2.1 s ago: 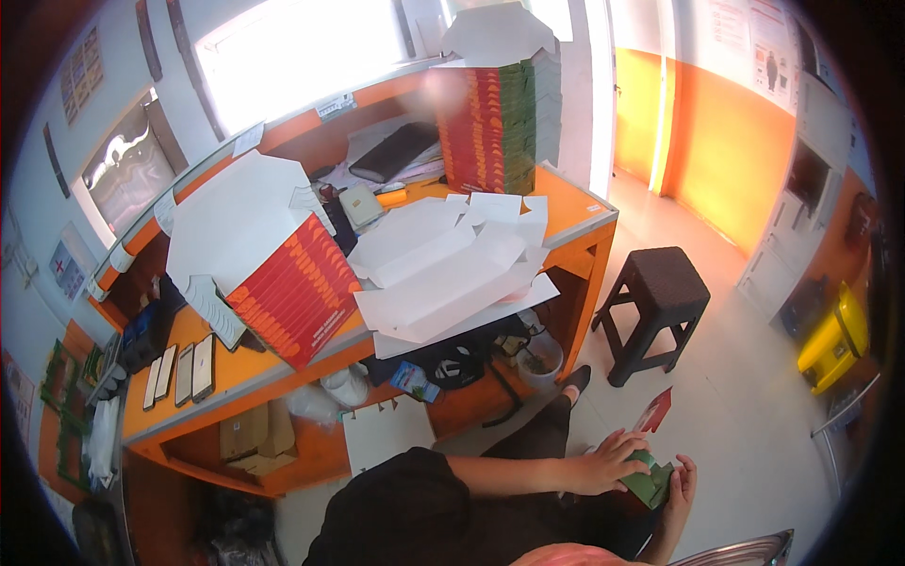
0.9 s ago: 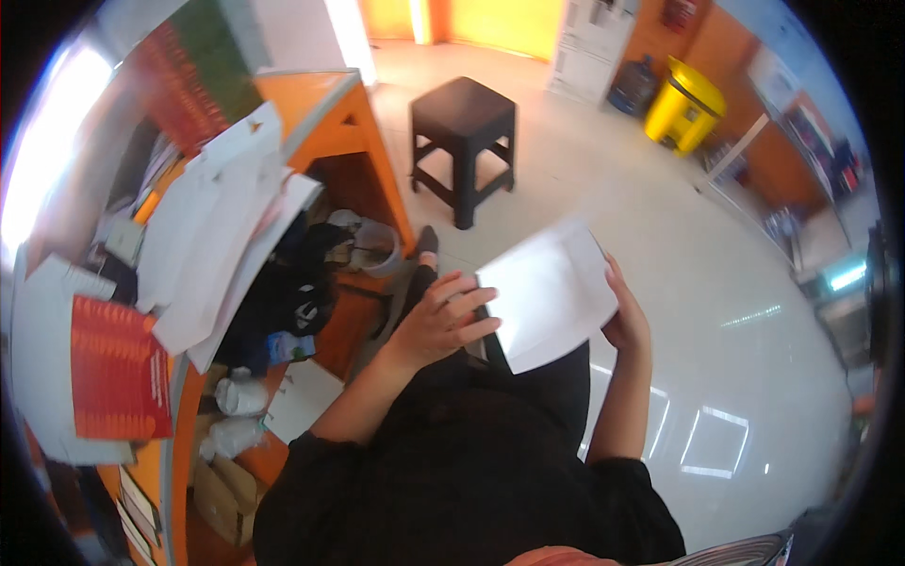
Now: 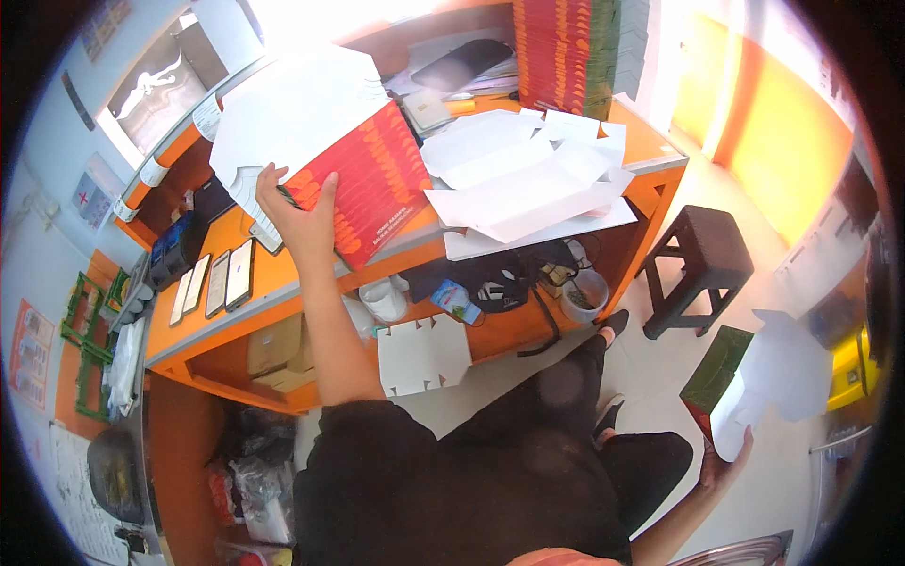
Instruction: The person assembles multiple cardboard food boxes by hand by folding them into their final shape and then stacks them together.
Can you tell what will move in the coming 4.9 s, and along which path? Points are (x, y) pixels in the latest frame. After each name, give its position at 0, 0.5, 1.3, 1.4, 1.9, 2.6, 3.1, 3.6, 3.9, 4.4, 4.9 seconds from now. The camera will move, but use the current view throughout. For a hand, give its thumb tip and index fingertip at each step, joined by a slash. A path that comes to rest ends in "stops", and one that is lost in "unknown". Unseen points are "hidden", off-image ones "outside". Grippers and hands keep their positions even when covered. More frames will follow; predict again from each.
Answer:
red and green cardboard food box: (749, 379) (768, 415) (770, 449) (772, 500) hidden hidden hidden hidden hidden hidden (748, 455)
short stack of nested red and green food boxes: (328, 163) (323, 166) (584, 181) (663, 246) (715, 423) (716, 421) (716, 427) (715, 428) (713, 434) (706, 457) (667, 487)
left hand: (332, 176)/(285, 167) (310, 185)/(275, 192) (459, 188)/(416, 153) (586, 210)/(549, 161) (737, 363)/(735, 324) (739, 361)/(736, 321) (735, 373)/(732, 332) (730, 378)/(730, 332) (730, 387)/(731, 343) (707, 439)/(718, 401) (684, 467)/(702, 433)
right hand: (751, 429)/(741, 412) (753, 459)/(749, 437) (754, 493)/(749, 468) (755, 516)/(756, 489) outside/(758, 548) (755, 565)/(772, 531) (765, 556)/(783, 517) (778, 550)/(797, 506) (782, 554)/(801, 512) unknown

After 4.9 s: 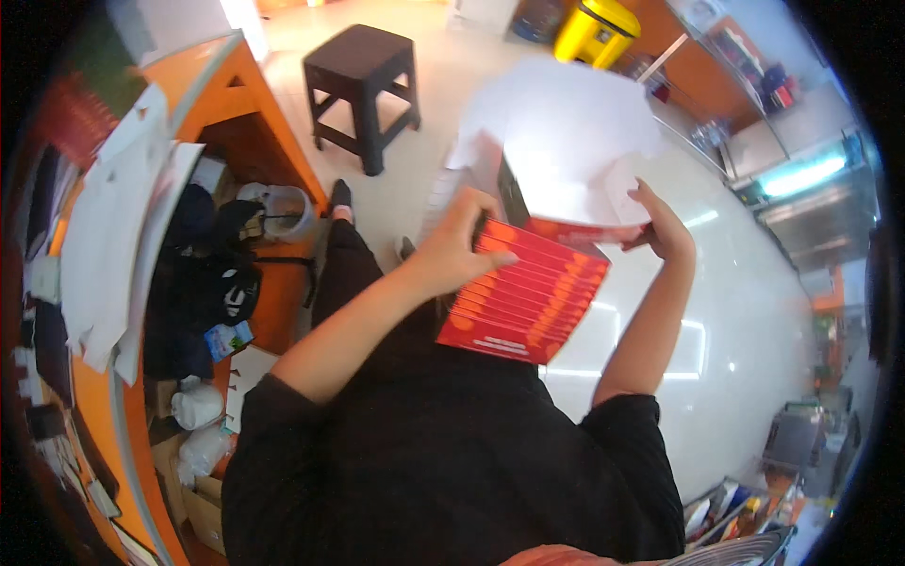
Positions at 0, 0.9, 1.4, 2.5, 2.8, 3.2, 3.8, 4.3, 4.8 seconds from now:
red and green cardboard food box: (568, 177) (520, 174) (521, 171) (521, 186) (535, 182) (565, 160) (551, 191) (537, 176) (546, 184)
short stack of nested red and green food boxes: (520, 286) (517, 277) (503, 275) (492, 266) (485, 276) (484, 271) (521, 275) (546, 275) (536, 281)
left hand: (514, 259)/(494, 217) (482, 198)/(490, 210) (483, 166)/(484, 186) (472, 195)/(453, 180) (478, 196)/(462, 182) (476, 192)/(458, 171) (504, 187)/(502, 169) (519, 207)/(492, 185) (503, 180)/(501, 182)
right hand: (637, 192)/(635, 185) (599, 214)/(586, 202) (583, 226)/(582, 213) (570, 224)/(573, 201) (572, 216)/(573, 197) (566, 210)/(566, 204) (593, 220)/(580, 233) (541, 199)/(530, 198) (594, 199)/(569, 200)

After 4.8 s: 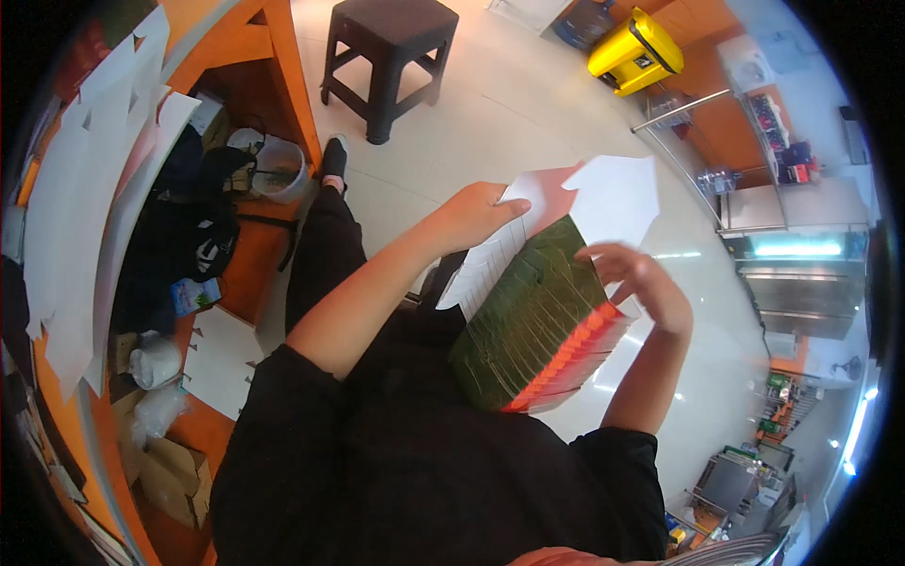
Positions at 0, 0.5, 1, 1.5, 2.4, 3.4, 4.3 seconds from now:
red and green cardboard food box: (573, 226) (610, 281) (604, 293) (624, 308) (621, 304) (474, 242) hidden
short stack of nested red and green food boxes: (537, 325) (531, 368) (531, 379) (541, 390) (541, 393) (481, 297) (512, 260)
left hand: (526, 206)/(520, 203) (571, 250)/(552, 231) (574, 277)/(569, 261) (591, 293)/(585, 268) (578, 310)/(583, 279) (439, 171)/(449, 154) (482, 188)/(490, 182)
right hand: (624, 267)/(593, 252) (619, 316)/(598, 297) (608, 324)/(589, 310) (617, 347)/(607, 334) (596, 345)/(585, 337) (667, 305)/(667, 291) (573, 236)/(558, 230)

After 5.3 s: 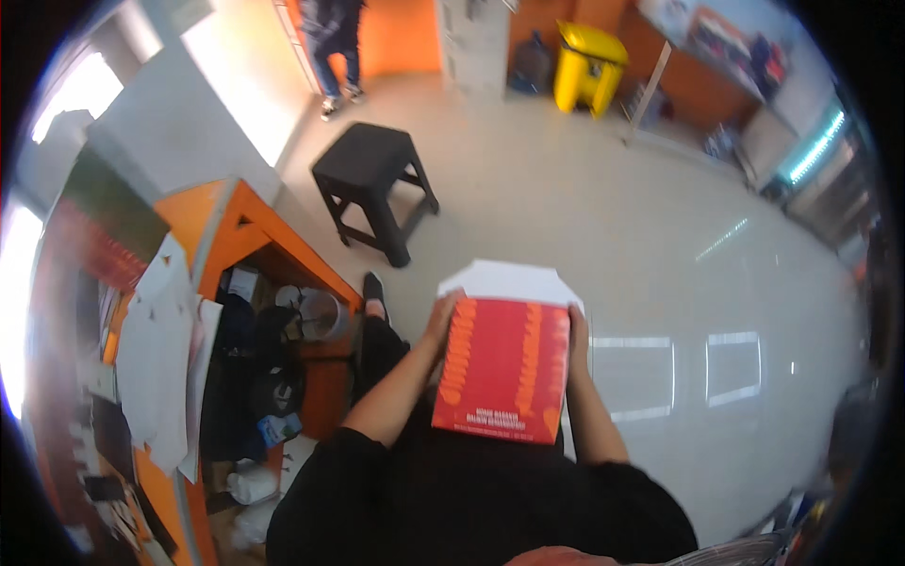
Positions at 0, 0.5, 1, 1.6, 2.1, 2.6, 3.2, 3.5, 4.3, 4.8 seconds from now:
short stack of nested red and green food boxes: (505, 361) (494, 367) (508, 363) (438, 301) (404, 280) (211, 300) (119, 526) (123, 513) (136, 506) (136, 506)
left hand: (458, 290)/(473, 299) (458, 287)/(463, 304) (473, 331)/(471, 310) (328, 316)/(344, 290) (262, 337)/(290, 301) (141, 482)/(128, 440) unknown
right hand: (576, 308)/(553, 306) (579, 319)/(559, 319) (580, 356)/(563, 329) (571, 273)/(523, 188) unknown

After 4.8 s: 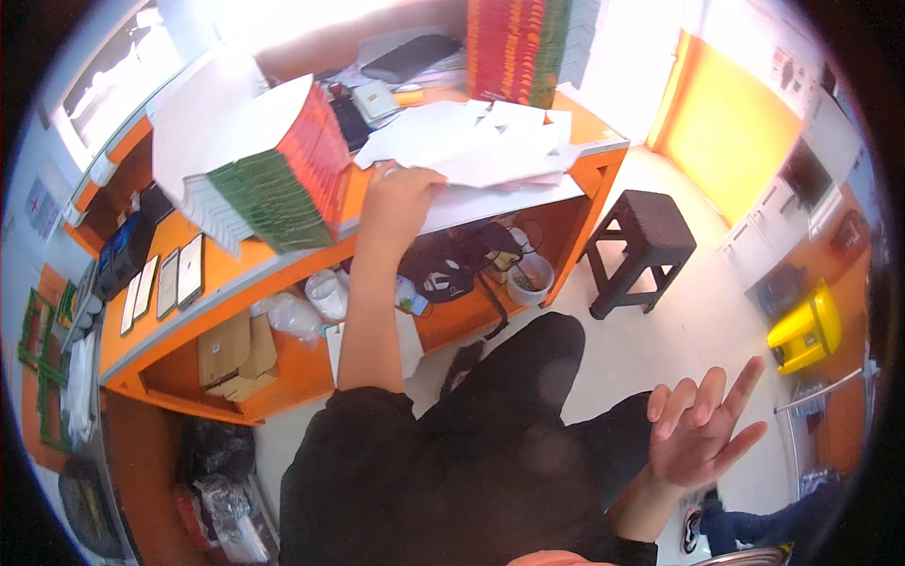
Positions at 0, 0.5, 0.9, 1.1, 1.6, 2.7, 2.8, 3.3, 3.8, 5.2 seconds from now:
red, green and white cardboard box blank: (474, 144) (637, 237) (696, 370) (705, 374) (657, 368) (668, 353) (672, 372) (659, 365) (660, 369) (679, 414)
left hand: (436, 192)/(442, 178) (626, 364)/(639, 360) (642, 456)/(672, 457) (629, 475)/(686, 495) (671, 330)/(679, 340) (692, 380)/(703, 361) (691, 387)/(701, 366) (681, 391)/(691, 370) (669, 395)/(679, 384) (663, 441)/(689, 406)
right hand: (765, 431)/(757, 342) (733, 371)/(737, 317) (727, 419)/(743, 415) (732, 420)/(745, 415) (682, 404)/(696, 390) (694, 420)/(706, 414) (693, 425)/(705, 418) (683, 418)/(698, 405) (676, 415)/(712, 395) (680, 430)/(685, 423)

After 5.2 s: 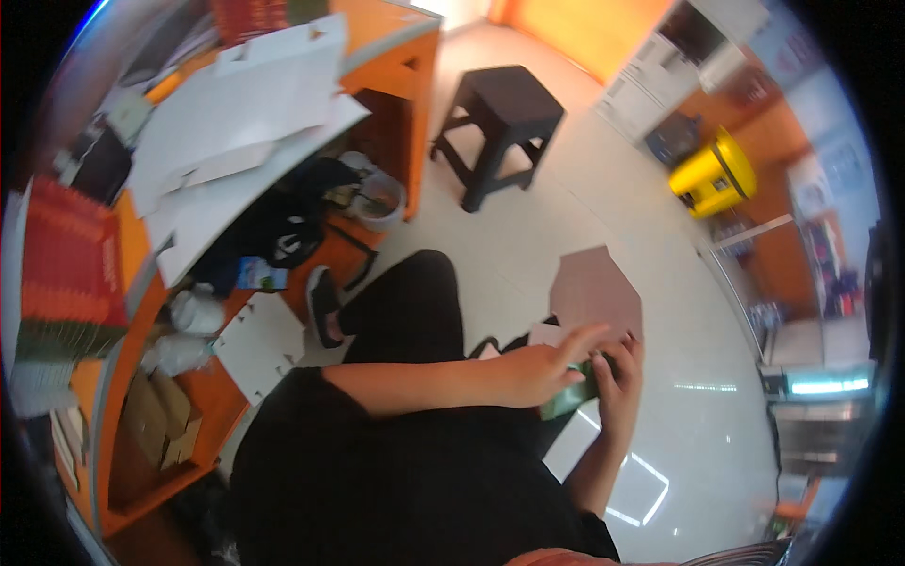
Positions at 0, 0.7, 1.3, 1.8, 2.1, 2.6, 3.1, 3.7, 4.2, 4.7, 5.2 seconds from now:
red, green and white cardboard box blank: (587, 333) (591, 322) (517, 329) (494, 348) (493, 334) (501, 327) (524, 340) (514, 354) (523, 337) (513, 323) (540, 296)
left hand: (574, 379)/(596, 328) (528, 355)/(555, 293) (551, 353)/(569, 327) (542, 306)/(552, 279) (518, 255)/(536, 235) (522, 232)/(520, 217) (521, 301)/(557, 252) (543, 318)/(565, 297) (554, 327)/(563, 303) (544, 313)/(552, 296) (559, 294)/(564, 277)
right hand: (592, 358)/(597, 345) (659, 328)/(646, 312) (584, 363)/(612, 298) (521, 376)/(542, 306) (512, 347)/(585, 298) (558, 343)/(560, 292) (588, 340)/(577, 308) (578, 323)/(578, 317) (578, 311)/(576, 297) (574, 328)/(584, 323) (585, 293)/(600, 254)

